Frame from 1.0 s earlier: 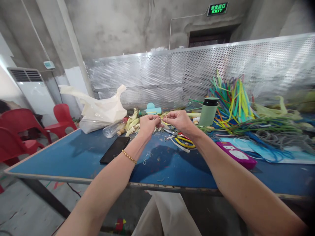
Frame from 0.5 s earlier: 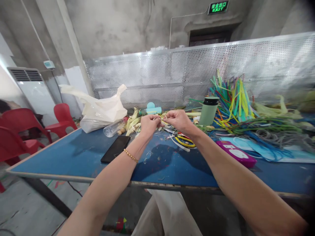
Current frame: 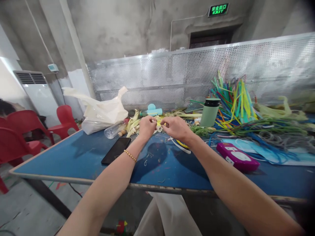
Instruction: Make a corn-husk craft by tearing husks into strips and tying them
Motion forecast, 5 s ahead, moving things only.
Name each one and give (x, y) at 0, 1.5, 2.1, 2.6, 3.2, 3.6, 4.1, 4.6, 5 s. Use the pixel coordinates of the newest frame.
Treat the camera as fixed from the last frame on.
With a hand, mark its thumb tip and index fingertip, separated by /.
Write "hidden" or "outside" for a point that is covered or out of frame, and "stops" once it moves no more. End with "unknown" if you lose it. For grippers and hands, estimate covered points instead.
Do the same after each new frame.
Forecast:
pale corn-husk strip bundle: (157, 123) (163, 121) stops
left hand: (155, 122)/(157, 122) (166, 120)/(164, 116) (162, 120)/(162, 120) (162, 121)/(162, 121) (163, 120)/(163, 121) (163, 121)/(164, 120) (165, 120)/(164, 118) stops
right hand: (164, 125)/(161, 126) (164, 123)/(166, 125) (165, 117)/(164, 121) (164, 118)/(165, 120) (162, 118)/(165, 123) (163, 118)/(166, 122) (163, 120)/(166, 124) (165, 122)/(168, 122) (165, 121)/(169, 122)

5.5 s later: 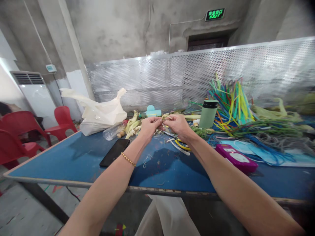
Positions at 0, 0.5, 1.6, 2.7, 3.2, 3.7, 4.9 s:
left hand: (164, 120)/(164, 121) (163, 122)/(163, 120) (162, 124)/(159, 125) (155, 112)/(153, 117) (166, 123)/(162, 121) (164, 123)/(162, 123) (166, 125)/(164, 125)

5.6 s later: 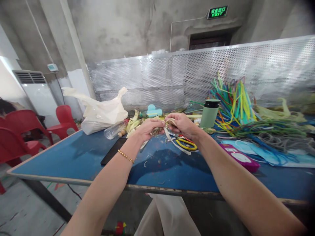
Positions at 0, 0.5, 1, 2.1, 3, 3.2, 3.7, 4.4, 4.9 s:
pale corn-husk strip bundle: (164, 124) (162, 122) (162, 121) (160, 125) (161, 122) (161, 122) (160, 122) (158, 124) (156, 126)
left hand: (168, 125)/(166, 125) (164, 119)/(162, 120) (164, 120)/(163, 121) (160, 118)/(158, 119) (163, 122)/(162, 122) (163, 122)/(162, 122) (161, 123)/(161, 124) (159, 122)/(158, 123) (156, 122)/(156, 122)
right hand: (163, 121)/(166, 122) (163, 119)/(168, 122) (162, 121)/(166, 123) (170, 125)/(165, 126) (164, 121)/(162, 124) (164, 121)/(161, 123) (162, 119)/(162, 121) (165, 117)/(165, 122) (162, 126)/(162, 127)

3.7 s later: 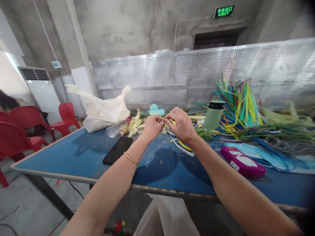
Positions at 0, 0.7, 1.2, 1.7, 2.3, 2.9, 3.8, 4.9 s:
pale corn-husk strip bundle: (163, 122) (161, 125) (159, 126) (158, 124) (162, 125) (164, 127) (165, 128) (166, 129)
left hand: (164, 123)/(164, 124) (162, 122)/(161, 123) (159, 122)/(159, 122) (157, 121)/(158, 123) (160, 124)/(161, 126) (163, 128)/(164, 129) (166, 129)/(166, 130) (169, 128)/(167, 132)
right hand: (166, 119)/(166, 121) (168, 117)/(169, 122) (165, 126)/(165, 127) (164, 125)/(161, 126) (170, 124)/(168, 123) stops

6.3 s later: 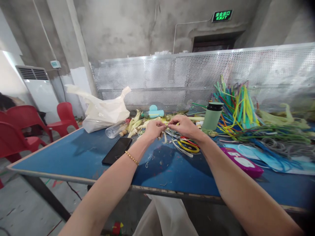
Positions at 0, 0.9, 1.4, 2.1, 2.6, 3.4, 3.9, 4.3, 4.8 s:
left hand: (167, 127)/(166, 130) (165, 125)/(166, 128) (165, 127)/(166, 126) (170, 124)/(164, 128) (167, 125)/(163, 127) stops

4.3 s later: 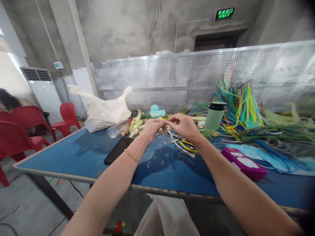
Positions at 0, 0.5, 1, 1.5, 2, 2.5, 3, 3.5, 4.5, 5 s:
left hand: (169, 123)/(166, 126) (169, 123)/(165, 125) (167, 123)/(165, 125) (168, 124)/(168, 127) (167, 126)/(166, 128) (165, 124)/(166, 123) (166, 125)/(168, 123) (164, 123)/(163, 121) (161, 124)/(159, 121) (163, 125)/(162, 123)
right hand: (168, 122)/(168, 124) (168, 123)/(166, 125) (171, 125)/(165, 126) (170, 124)/(167, 123) (170, 124)/(169, 125) (170, 121)/(172, 128) (170, 124)/(167, 125) (171, 124)/(169, 124) stops

